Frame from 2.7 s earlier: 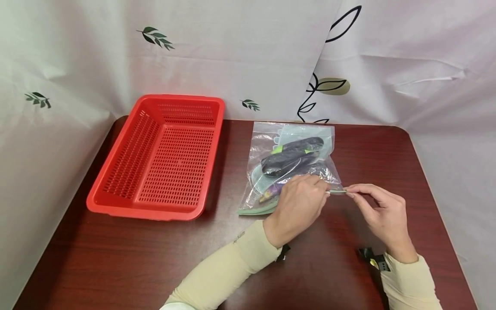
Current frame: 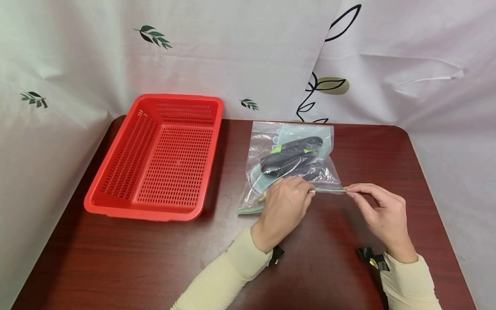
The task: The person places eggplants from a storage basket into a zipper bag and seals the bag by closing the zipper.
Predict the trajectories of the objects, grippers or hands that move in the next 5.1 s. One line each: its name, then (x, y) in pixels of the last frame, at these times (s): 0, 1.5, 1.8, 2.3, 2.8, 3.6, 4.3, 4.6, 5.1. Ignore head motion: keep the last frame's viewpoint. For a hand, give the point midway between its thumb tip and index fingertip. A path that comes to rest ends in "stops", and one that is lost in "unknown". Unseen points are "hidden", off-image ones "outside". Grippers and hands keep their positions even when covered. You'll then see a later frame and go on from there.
left hand: (312, 191) (307, 191) (307, 191) (304, 192) (301, 192) (293, 194) (286, 194) (282, 195) (279, 194)

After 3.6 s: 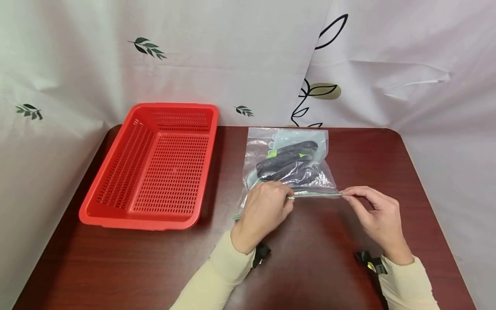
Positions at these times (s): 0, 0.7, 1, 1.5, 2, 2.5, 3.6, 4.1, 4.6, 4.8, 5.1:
left hand: (289, 198) (283, 198) (279, 199) (275, 199) (270, 200) (264, 197) (255, 199) (252, 198) (250, 198) stops

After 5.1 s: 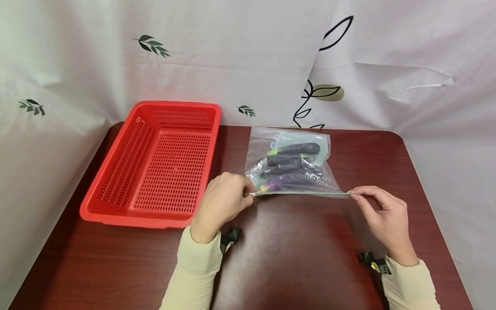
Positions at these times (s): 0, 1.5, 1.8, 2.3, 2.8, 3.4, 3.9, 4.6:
clear zipper bag with eggplants: (291, 165) (292, 164) (291, 164) (292, 164) (291, 166) (291, 173) (291, 175) (290, 178)
left hand: (248, 197) (237, 193) (235, 193) (235, 194) (235, 198) (235, 215) (236, 224) (228, 228)
right hand: (353, 196) (356, 196) (355, 196) (355, 195) (354, 197) (349, 220) (345, 230) (341, 237)

